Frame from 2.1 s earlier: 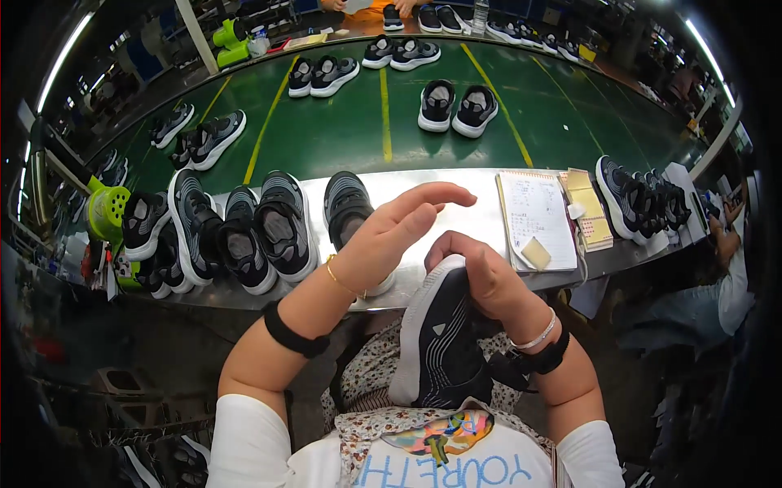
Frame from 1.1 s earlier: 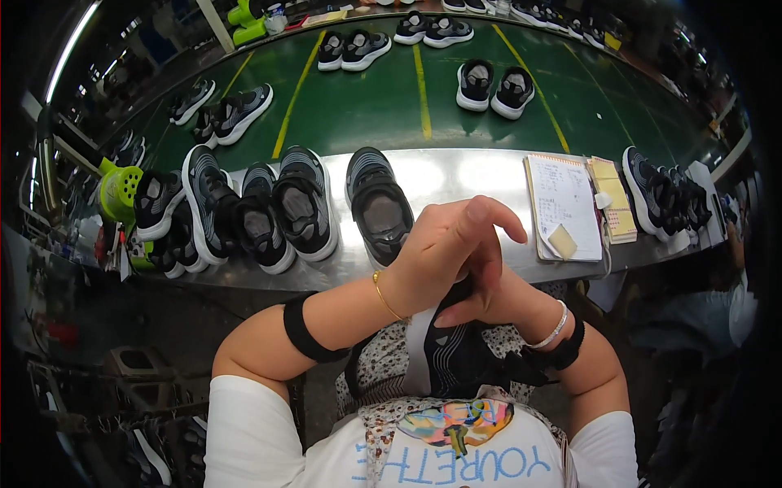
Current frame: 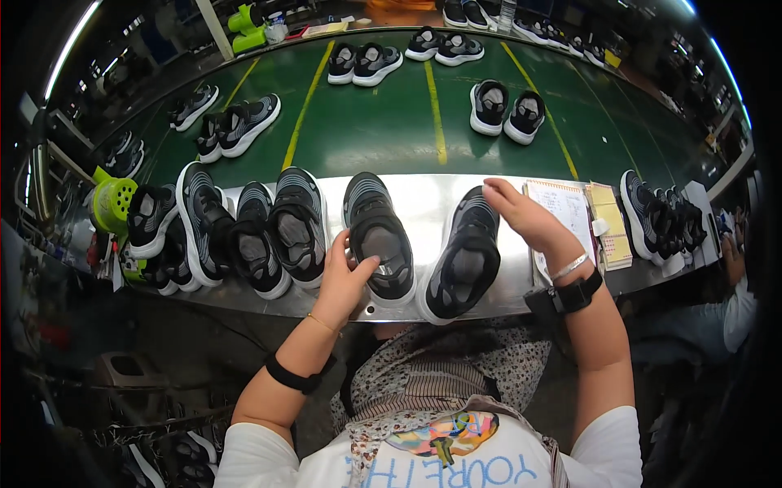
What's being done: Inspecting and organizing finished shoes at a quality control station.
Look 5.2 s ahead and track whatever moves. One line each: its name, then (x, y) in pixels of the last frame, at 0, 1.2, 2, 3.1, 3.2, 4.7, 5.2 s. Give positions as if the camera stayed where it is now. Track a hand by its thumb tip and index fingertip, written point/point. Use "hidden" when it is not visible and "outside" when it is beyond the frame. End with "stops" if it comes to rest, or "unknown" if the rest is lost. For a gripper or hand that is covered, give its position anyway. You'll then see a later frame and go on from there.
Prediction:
black sneaker with white sole: (462, 259) (489, 252) (491, 232) (491, 230) (491, 230) (463, 242) (469, 213)
black sneaker with white sole: (379, 239) (405, 253) (411, 229) (408, 226) (407, 227) (389, 242) (392, 210)
left hand: (371, 260)/(351, 235) (387, 291)/(395, 263) (401, 303)/(379, 245) (381, 293)/(390, 253) (380, 294)/(390, 252) (369, 236)/(375, 226) (370, 214)/(398, 206)
right hand: (487, 190)/(487, 185) (501, 285)/(491, 252) (492, 292)/(517, 253) (484, 290)/(510, 264) (484, 289)/(510, 263) (491, 243)/(481, 224) (488, 214)/(462, 209)

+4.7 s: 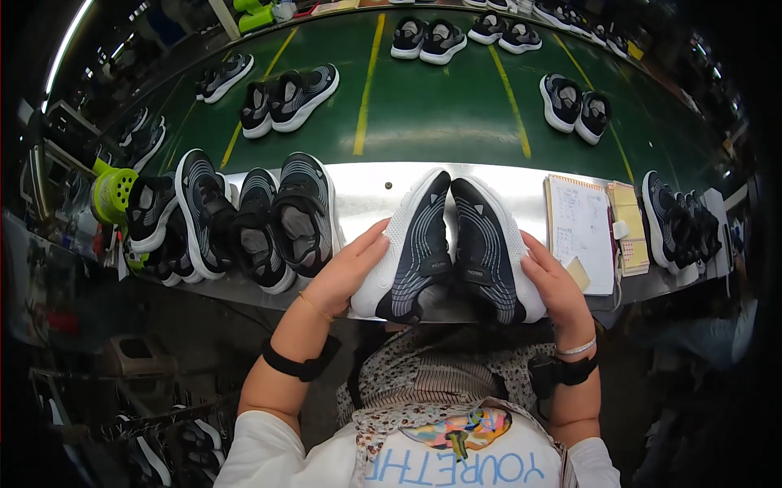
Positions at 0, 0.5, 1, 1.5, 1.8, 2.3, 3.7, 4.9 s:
black sneaker with white sole: (491, 254) (502, 221) (499, 213) (538, 200) (549, 204) (545, 206) (542, 207) (464, 232)
black sneaker with white sole: (408, 250) (414, 215) (431, 209) (389, 181) (376, 183) (380, 183) (371, 179) (409, 232)
left hand: (386, 241)/(394, 227) (389, 216)/(422, 207) (405, 205)/(437, 198) (375, 198)/(390, 190) (379, 207)/(375, 195) (378, 211)/(375, 197) (376, 214)/(369, 189) (389, 247)/(385, 225)
right hand: (522, 259)/(513, 234) (522, 225)/(493, 216) (516, 217)/(493, 207) (558, 222)/(540, 207) (557, 229)/(553, 214) (551, 231)/(547, 220) (539, 236)/(541, 216) (485, 250)/(492, 231)

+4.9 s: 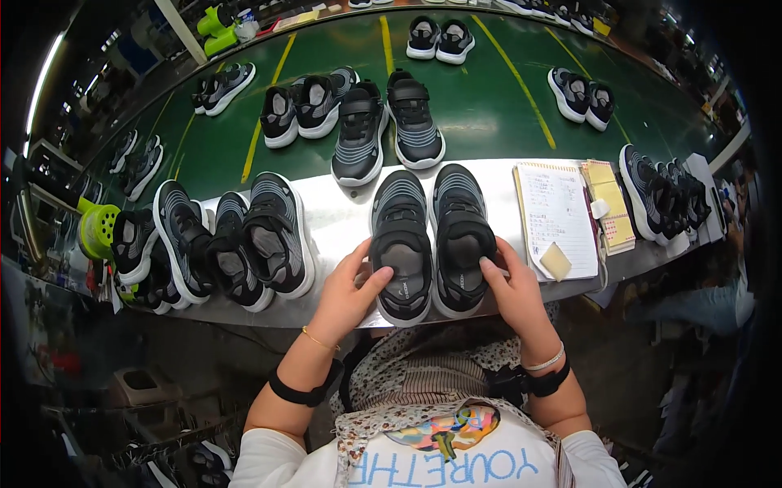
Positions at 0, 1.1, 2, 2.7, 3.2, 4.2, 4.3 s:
pair of black strap sneakers: (387, 127) (403, 119) (407, 124) (408, 118) (416, 120) (139, 188) (137, 194)
pair of black sneakers: (580, 98) (580, 98) (596, 92) (674, 132) (686, 173) (692, 172) (692, 172)
left hand: (380, 263)/(375, 238) (385, 154)/(369, 133) (429, 125)/(395, 93) (424, 123)/(396, 84) (436, 120)/(406, 86) (103, 265)/(72, 216) (100, 272)/(74, 226)
right hand: (486, 258)/(493, 236) (519, 271)/(512, 271) (587, 111)/(596, 92) (686, 161)/(689, 144) (695, 200)/(697, 171) (600, 201)/(594, 186) (605, 198)/(601, 182)

